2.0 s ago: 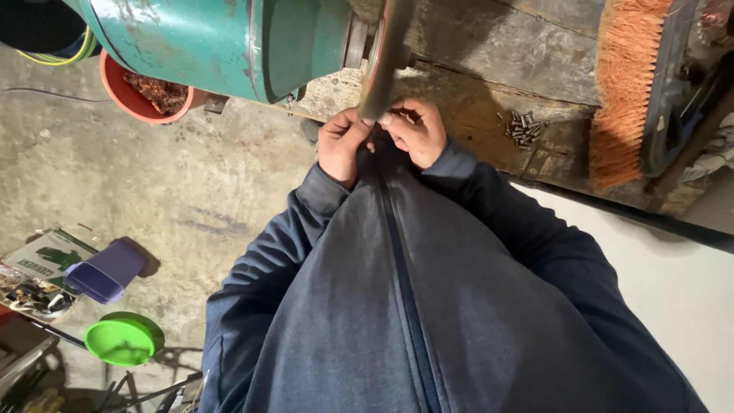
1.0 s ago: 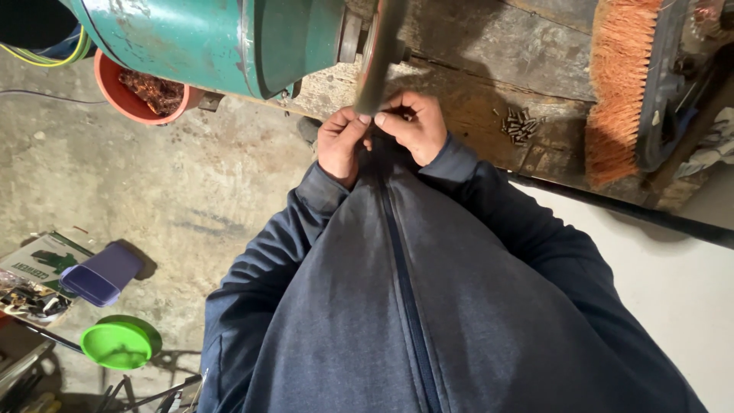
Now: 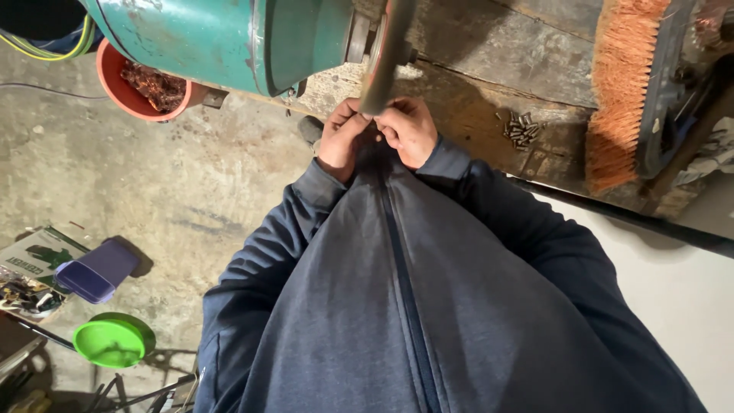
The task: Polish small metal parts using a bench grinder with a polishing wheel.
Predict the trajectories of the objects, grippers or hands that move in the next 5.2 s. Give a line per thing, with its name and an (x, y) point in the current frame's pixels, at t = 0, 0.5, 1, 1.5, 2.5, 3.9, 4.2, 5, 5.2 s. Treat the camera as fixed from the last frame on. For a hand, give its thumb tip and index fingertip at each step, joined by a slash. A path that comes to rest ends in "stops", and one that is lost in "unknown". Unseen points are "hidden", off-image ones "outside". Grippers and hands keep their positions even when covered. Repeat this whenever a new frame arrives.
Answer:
left hand: (362, 113)/(371, 107) (368, 127)/(373, 120) (368, 136)/(372, 130) (368, 121)/(366, 104) (373, 121)/(376, 117) (370, 122)/(374, 124) (368, 121)/(370, 121) (373, 120)/(373, 123) (378, 124)/(376, 117)
right hand: (377, 112)/(376, 118) (381, 126)/(380, 129) (381, 128)/(383, 121) (378, 114)/(371, 109) (386, 116)/(380, 113) (381, 109)/(379, 114) (382, 109)/(378, 117) (387, 106)/(382, 119) (392, 111)/(391, 127)

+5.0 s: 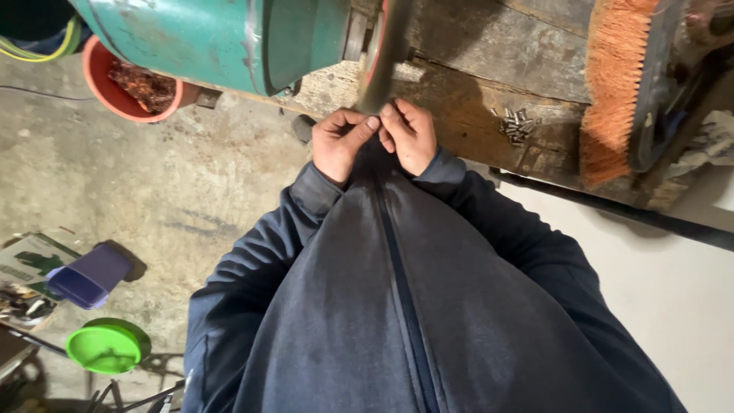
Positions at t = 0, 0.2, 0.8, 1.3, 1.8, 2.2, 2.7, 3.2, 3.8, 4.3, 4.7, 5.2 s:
left hand: (371, 122)/(371, 125) (376, 126)/(374, 119) (426, 148)/(425, 139) (513, 138)/(533, 109) (541, 138)/(562, 114) (499, 153)/(478, 164) (422, 153)/(425, 145) (374, 153)/(374, 147) (380, 153)/(380, 139) stops
right hand: (385, 108)/(380, 121) (390, 113)/(389, 129) (506, 122)/(510, 120) (571, 132)/(571, 128) (573, 82)/(581, 66) (560, 51)/(570, 44) (460, 130)/(458, 124) (386, 152)/(388, 141) (387, 143)/(376, 142) (390, 135)/(388, 140) stops

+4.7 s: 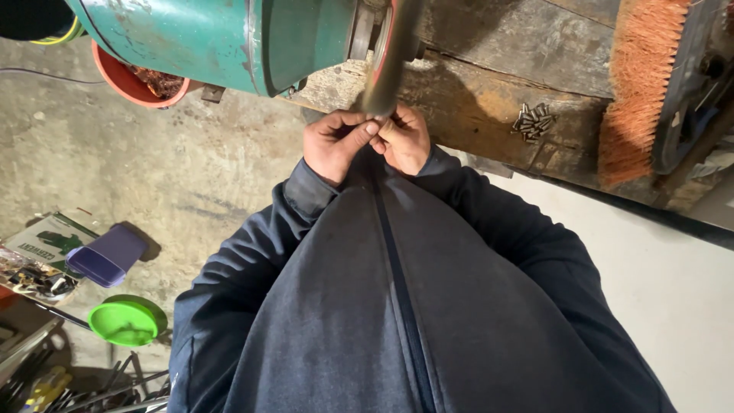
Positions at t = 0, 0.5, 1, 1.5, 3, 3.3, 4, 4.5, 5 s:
small metal pin: (377, 120) (372, 122) (364, 120) (364, 120) (374, 138) (376, 127) (379, 116) stops
left hand: (371, 129)/(374, 121) (367, 130)/(370, 121) (362, 130)/(368, 123) (360, 130)/(369, 122) (364, 146)/(368, 138) (369, 131)/(371, 128) (370, 116)/(374, 117) (371, 120)/(373, 119) (370, 126)/(373, 125)
right hand: (381, 118)/(379, 122) (377, 119)/(373, 121) (370, 119)/(365, 122) (372, 118)/(368, 117) (383, 143)/(382, 139) (389, 127)/(381, 127) (393, 107)/(388, 107) (393, 108)/(388, 107) (391, 121)/(385, 115)

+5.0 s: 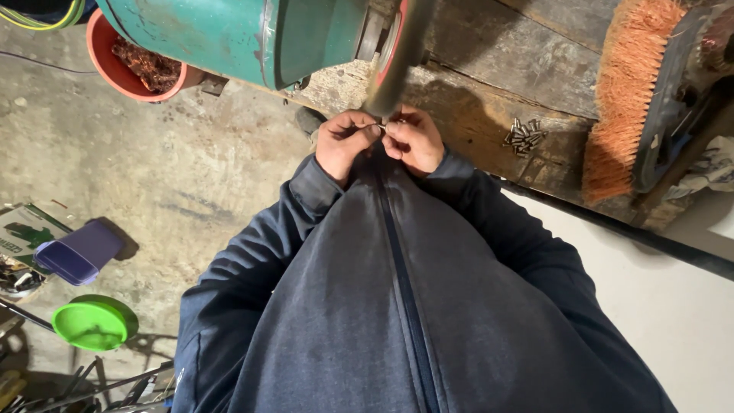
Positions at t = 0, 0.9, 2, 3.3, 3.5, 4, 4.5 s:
left hand: (374, 130)/(376, 129) (373, 119)/(379, 120) (376, 122)/(380, 121) (372, 119)/(377, 117) (371, 114)/(378, 113) (370, 120)/(375, 118) (367, 122)/(366, 116)
right hand: (393, 127)/(388, 121) (394, 109)/(387, 115) (396, 112)/(389, 115) (393, 111)/(385, 116) (395, 106)/(387, 116) (393, 114)/(386, 116) (381, 124)/(376, 126)

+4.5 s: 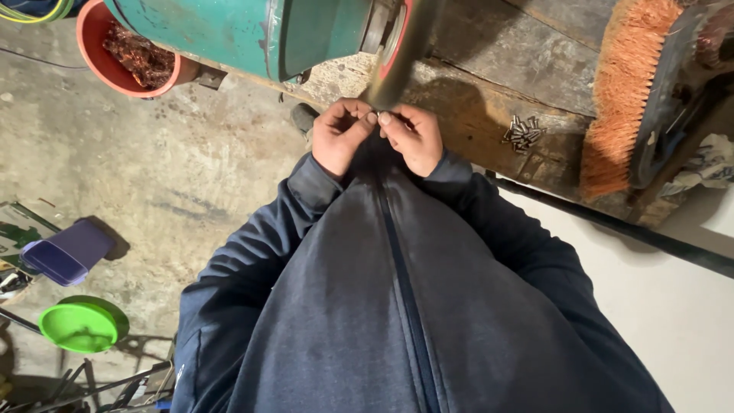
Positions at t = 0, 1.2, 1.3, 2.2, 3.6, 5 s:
small metal pin: (377, 114) (398, 136) (407, 141) hidden hidden hidden
rusty metal ring: hidden hidden hidden hidden (643, 99) (395, 183)
left hand: (371, 118)/(369, 112) (391, 143)/(398, 135) (398, 146)/(405, 141) (520, 119)/(533, 103) (457, 110)/(452, 112) (375, 196)/(386, 165)
right hand: (384, 120)/(379, 122) (402, 139)/(397, 143) (411, 145)/(405, 147) (556, 139)/(584, 117) (634, 103)/(645, 93) (411, 193)/(445, 160)

